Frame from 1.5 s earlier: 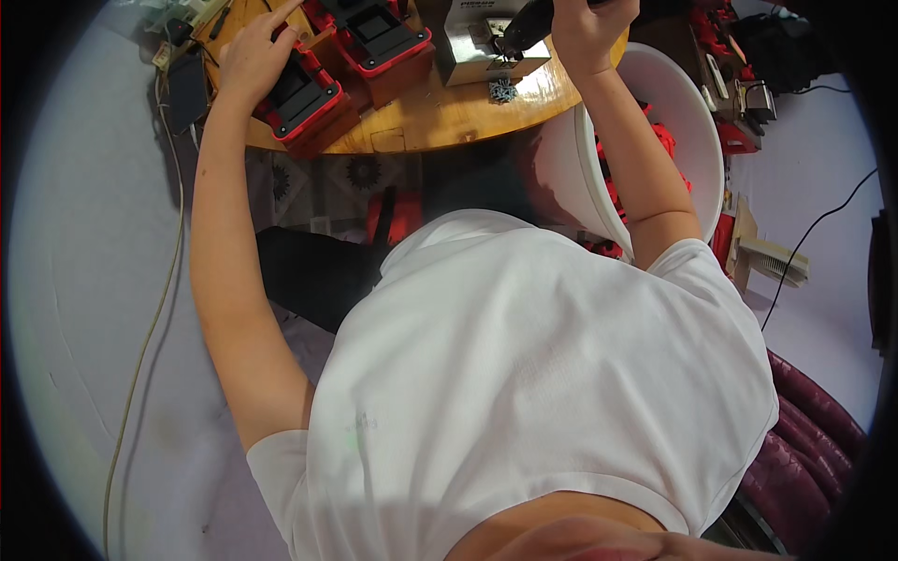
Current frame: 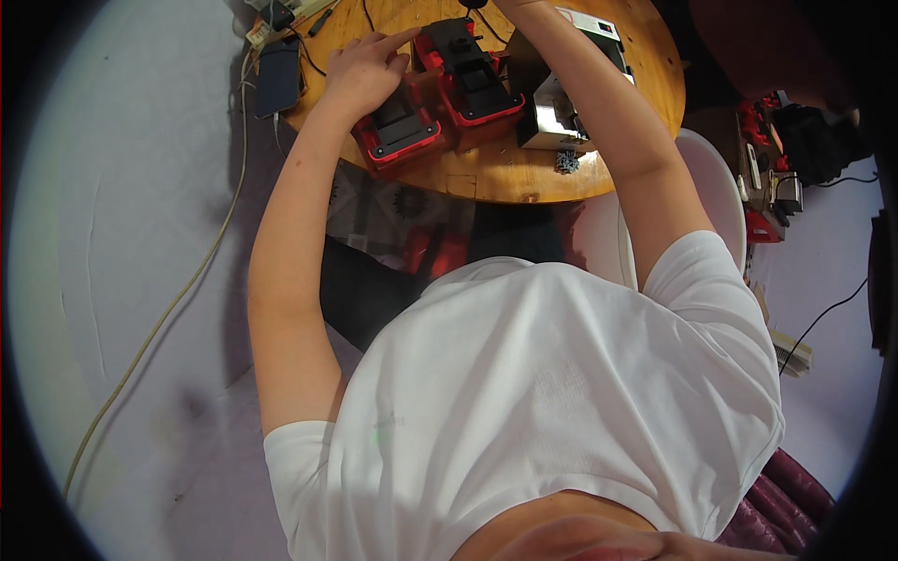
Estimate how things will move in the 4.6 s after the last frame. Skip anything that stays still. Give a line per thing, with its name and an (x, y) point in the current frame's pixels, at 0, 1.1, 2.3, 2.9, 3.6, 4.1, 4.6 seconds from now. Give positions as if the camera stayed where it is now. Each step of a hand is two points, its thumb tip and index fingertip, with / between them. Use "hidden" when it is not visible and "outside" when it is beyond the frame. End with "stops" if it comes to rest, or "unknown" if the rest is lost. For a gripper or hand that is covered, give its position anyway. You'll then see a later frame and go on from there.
black electric screwdriver: (474, 3) (605, 93) hidden (617, 104) (398, 17) (383, 24) (570, 82)
left hand: (399, 59)/(416, 32) (394, 55)/(400, 27) (397, 57)/(408, 29) (398, 51)/(410, 26) (405, 66)/(366, 52) stops
right hand: outside (630, 5)/(635, 9) outside (626, 47)/(651, 43) outside outside outside

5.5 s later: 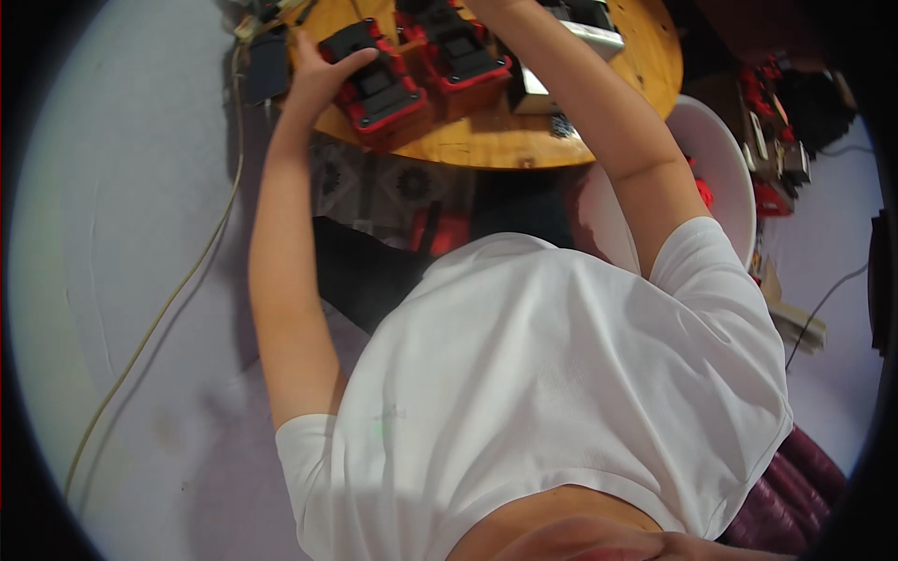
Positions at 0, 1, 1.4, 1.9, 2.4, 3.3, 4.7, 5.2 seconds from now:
black electric screwdriver: hidden (301, 13) outside (564, 2) outside (434, 55) (767, 37) (735, 24)
red and black plastic housing: (453, 41) (453, 41) (453, 41) (464, 42) (416, 15) outside hidden hidden
red and black plastic housing: (372, 77) (372, 77) (372, 77) (372, 77) (372, 77) (355, 47) hidden hidden
left hand: (363, 52)/(322, 34) (383, 63)/(337, 51) (446, 16)/outside (460, 12)/(407, 8) outside outside outside outside
right hand: outside outside outside outside outside (424, 10)/(416, 30) (802, 67)/(764, 7) (779, 51)/outside

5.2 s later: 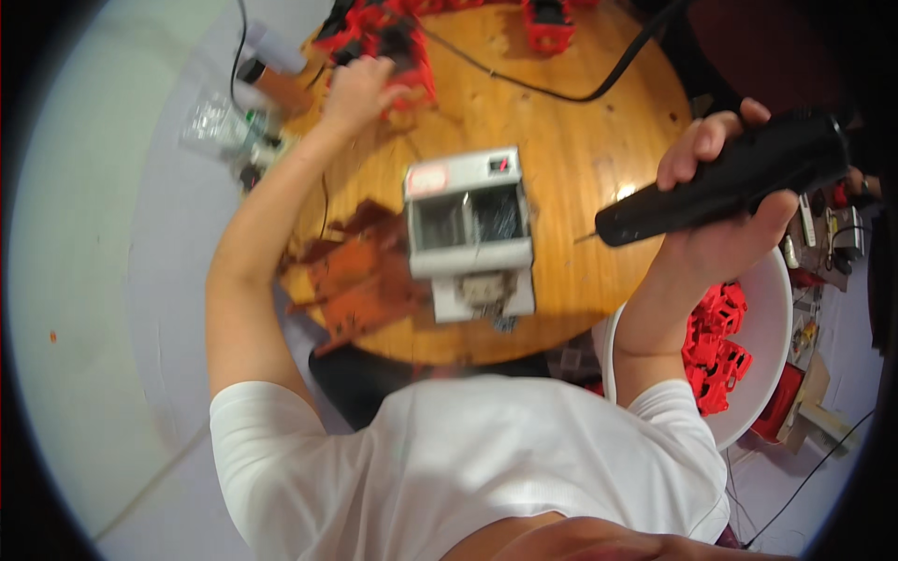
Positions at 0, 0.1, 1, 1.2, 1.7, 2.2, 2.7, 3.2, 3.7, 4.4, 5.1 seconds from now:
black electric screwdriver: (730, 178) (714, 199) (580, 419) (525, 427) (446, 455) (470, 402) (532, 391) (501, 351) (497, 348) (472, 332) (369, 338)
red and black plastic housing: (404, 63) (351, 83) (360, 261) (361, 269) (361, 269) (361, 269) (393, 237) (387, 245) (377, 279) (364, 303) (364, 303)
red and black plastic housing: (354, 59) (309, 76) (281, 269) (269, 271) (293, 296) (302, 297) (322, 313) stops
left hand: (404, 88)/(386, 68) (346, 104)/(321, 83) (381, 287)/(354, 248) (355, 287)/(320, 241) (349, 294)/(311, 248) (356, 312)/(335, 278) (392, 194)/(369, 154) (385, 211)/(364, 160) (391, 217)/(383, 168) (339, 219)/(335, 189) (346, 223)/(337, 195)
right hand: (807, 230)/(738, 91) (815, 252)/(743, 102) (639, 517)/(648, 302) (559, 534)/(548, 309) (422, 518)/(413, 380) (440, 437)/(454, 310) (517, 417)/(530, 296) (466, 342)/(506, 269) (471, 308)/(514, 262) (465, 292)/(508, 265) (314, 306)/(338, 244)

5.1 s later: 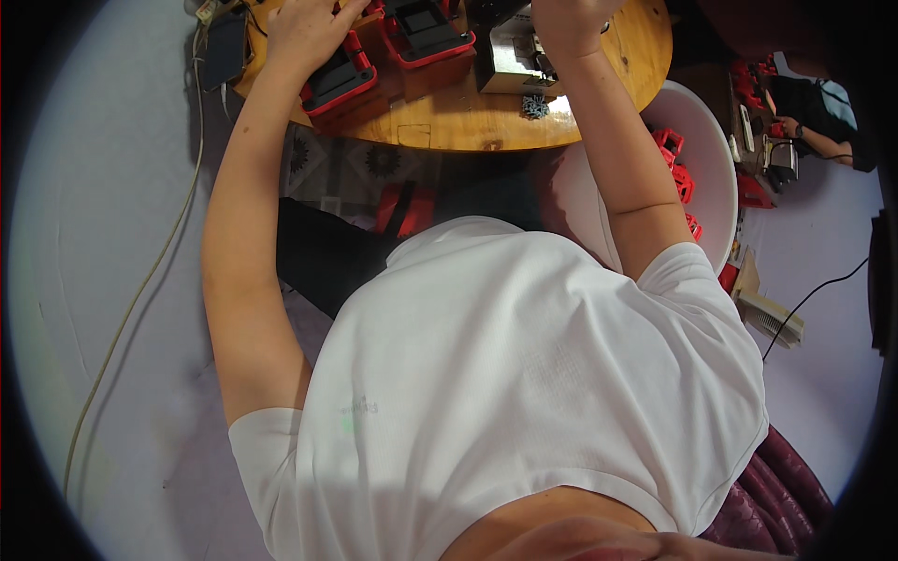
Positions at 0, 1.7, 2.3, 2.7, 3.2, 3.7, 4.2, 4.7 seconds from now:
black electric screwdriver: (505, 7) (587, 45) (528, 39) (430, 26) (415, 34) (575, 45) (442, 44) (342, 64)
left hand: outside (348, 2)/outside outside outside outside (349, 2)/outside outside outside

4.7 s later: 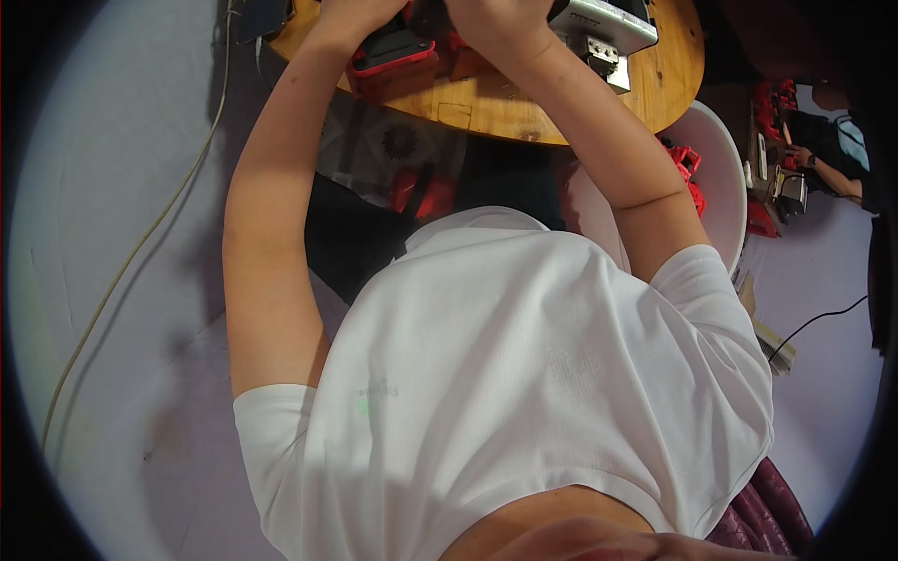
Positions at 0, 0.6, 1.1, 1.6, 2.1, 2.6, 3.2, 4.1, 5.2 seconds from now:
black electric screwdriver: (432, 17) (617, 38) (617, 50) (620, 46) (591, 32) (370, 11) (408, 1) outside outside

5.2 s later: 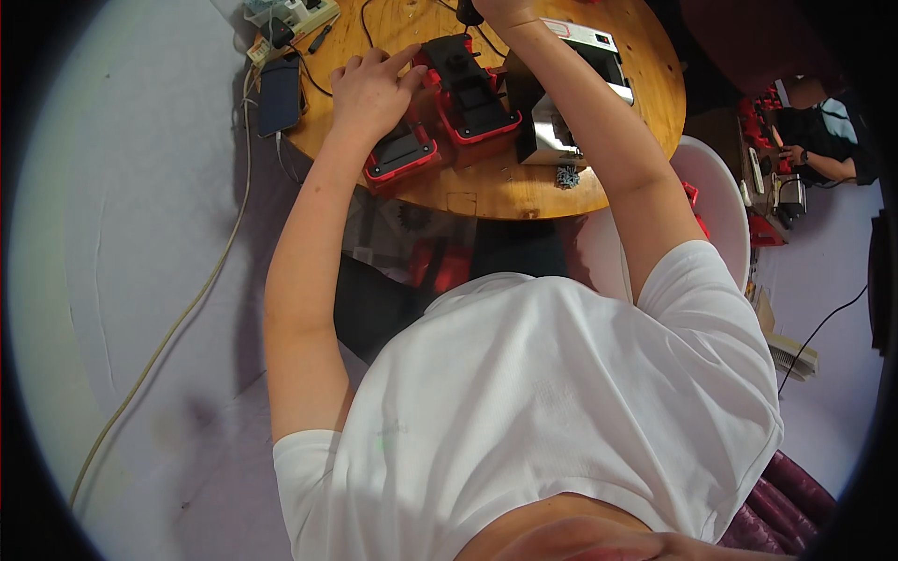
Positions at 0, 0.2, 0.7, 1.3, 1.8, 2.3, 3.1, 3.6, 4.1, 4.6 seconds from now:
black electric screwdriver: (471, 10) (477, 28) (611, 124) hidden hidden hidden (602, 121) (392, 38) (377, 34) (383, 39)
left hand: (418, 74)/(413, 50) (414, 72)/(407, 49) (411, 68)/(405, 43) (413, 67)/(383, 49) (412, 70)/(383, 56) (414, 69)/(384, 55) (406, 69)/(372, 47) (395, 91)/(348, 67) stops
right hand: outside outside (630, 80)/(654, 64) outside outside outside (615, 55)/(628, 45) outside outside outside

